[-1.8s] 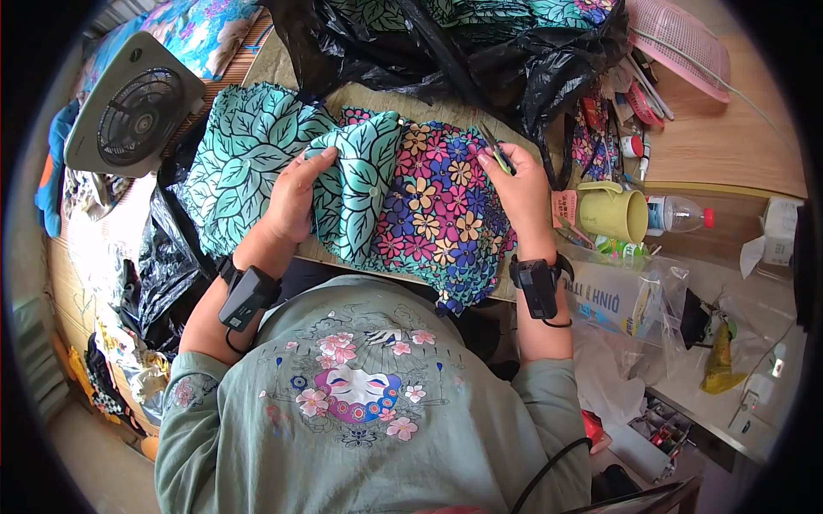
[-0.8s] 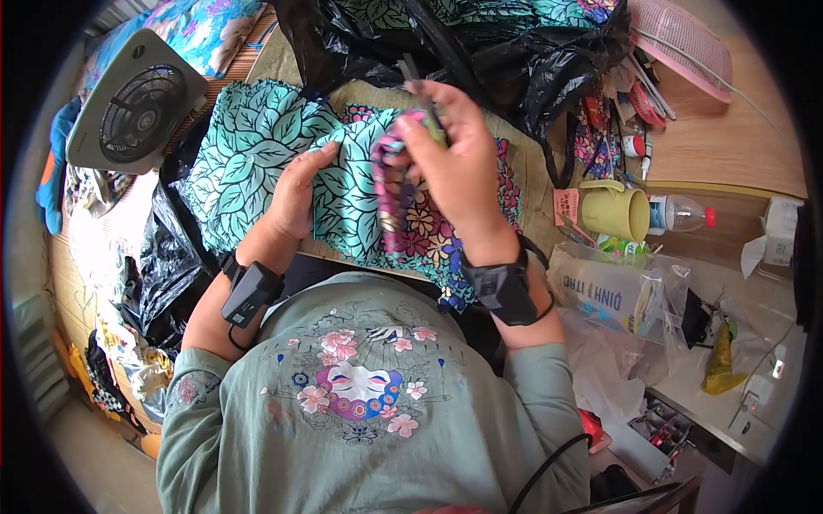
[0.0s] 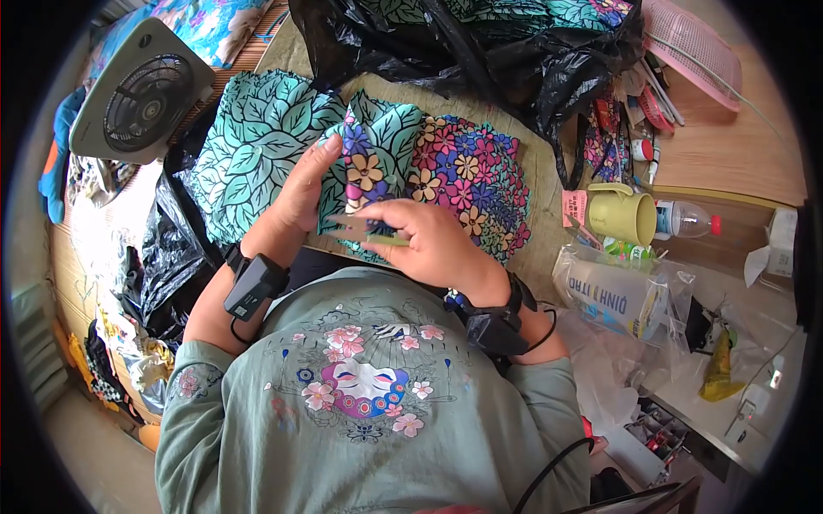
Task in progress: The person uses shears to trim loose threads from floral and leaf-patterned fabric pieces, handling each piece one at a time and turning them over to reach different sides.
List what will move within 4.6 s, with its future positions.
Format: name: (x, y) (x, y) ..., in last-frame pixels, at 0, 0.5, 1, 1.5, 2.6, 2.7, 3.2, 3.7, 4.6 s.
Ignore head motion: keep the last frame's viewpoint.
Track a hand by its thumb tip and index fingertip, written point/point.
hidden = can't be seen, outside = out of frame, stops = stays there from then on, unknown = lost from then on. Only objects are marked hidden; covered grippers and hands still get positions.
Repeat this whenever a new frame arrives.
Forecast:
green-handled thread snips: (373, 234) (366, 254) (449, 202) (447, 199) (506, 157) (501, 153) (500, 156) (391, 146) (394, 223)
floral and leaf-patterned fabric piece: (463, 177) (463, 177) (463, 177) (463, 177) (463, 177) (463, 177) (454, 190) (377, 187) (371, 169)
left hand: (341, 135)/(374, 142) (347, 143)/(367, 138) (362, 152)/(369, 136) unknown
right hand: (374, 233)/(372, 207) (373, 253)/(356, 219) (452, 217)/(449, 185) (446, 211)/(442, 182) (493, 164)/(500, 153) (491, 160)/(497, 150) (489, 157)/(494, 161) (377, 153)/(372, 162) (371, 240)/(360, 237)

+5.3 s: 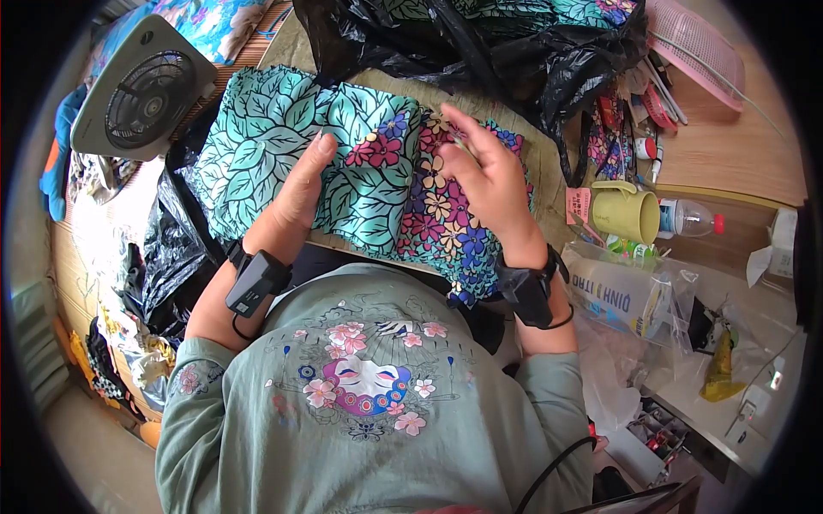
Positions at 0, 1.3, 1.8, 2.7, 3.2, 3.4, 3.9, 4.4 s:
green-handled thread snips: (460, 145) (462, 189) (465, 182) (433, 136) (507, 138) (500, 131) (508, 141) (410, 101)
floral and leaf-patterned fabric piece: (370, 167) (375, 170) (375, 169) (370, 169) (372, 170) (372, 170) (373, 170) (375, 199)
floral and leaf-patterned fabric piece: (446, 199) (446, 199) (446, 199) (446, 199) (446, 199) (446, 199) (464, 185) (365, 143)
left hand: (335, 131)/(379, 124) (361, 156)/(371, 128) (359, 153)/(372, 130) stops
right hand: (440, 152)/(449, 107) (457, 197)/(454, 172) (459, 196)/(460, 165) (416, 141)/(418, 117) (500, 141)/(504, 138) (492, 133)/(499, 129) (496, 140)/(512, 142) (389, 114)/(380, 118)

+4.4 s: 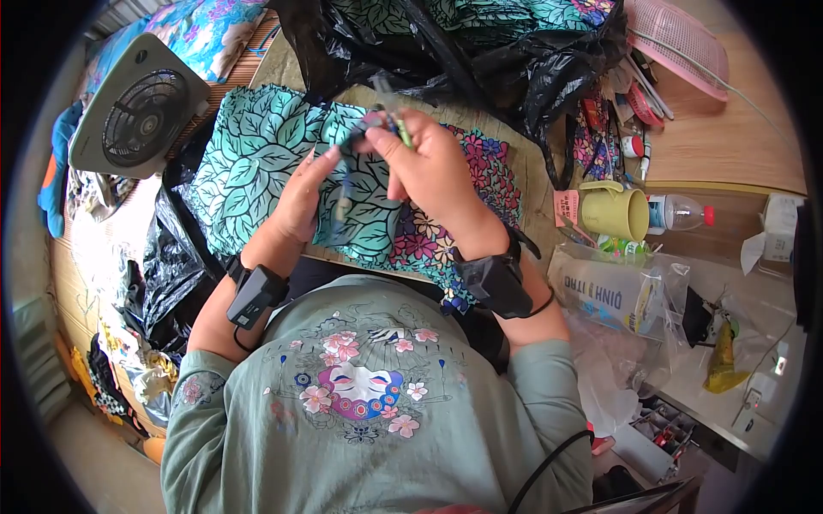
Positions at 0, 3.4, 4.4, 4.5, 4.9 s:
green-handled thread snips: (396, 116) (443, 207) (492, 171) (491, 171) (490, 164)
floral and leaf-patterned fabric piece: (352, 161) hidden (371, 184) stops
floral and leaf-patterned fabric piece: (473, 180) (473, 180) (473, 180) (473, 180) (450, 200)
right hand: (376, 130)/(368, 134) (442, 216)/(436, 191) (480, 180)/(486, 175) (480, 180)/(487, 177) (476, 173)/(484, 166)

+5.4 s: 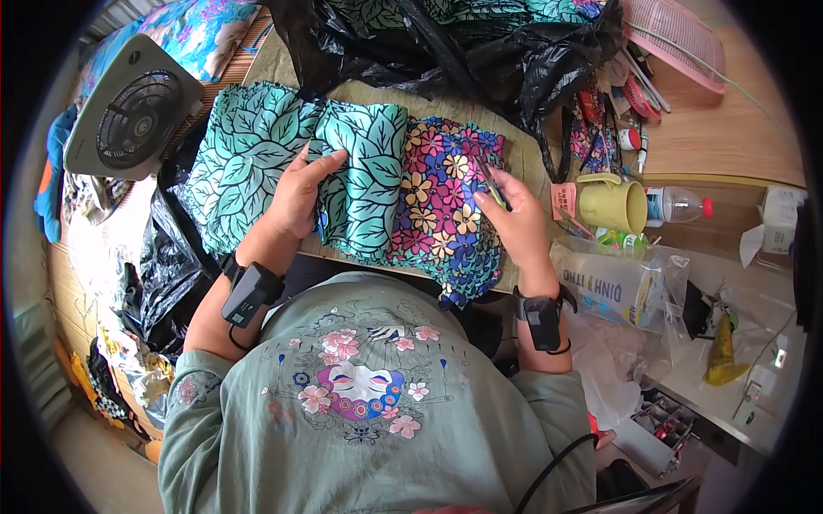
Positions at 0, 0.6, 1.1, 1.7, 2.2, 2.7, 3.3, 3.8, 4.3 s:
green-handled thread snips: (491, 184) (492, 185) (485, 169) (366, 148) (445, 197) (436, 199) (426, 202) stops
floral and leaf-patterned fabric piece: (444, 193) (443, 194) (442, 192) (354, 190) (362, 180) stops
right hand: (478, 192)/(484, 168) (482, 184)/(484, 174) (475, 173)/(483, 173) (360, 162)/(358, 145) (447, 212)/(447, 176) unknown

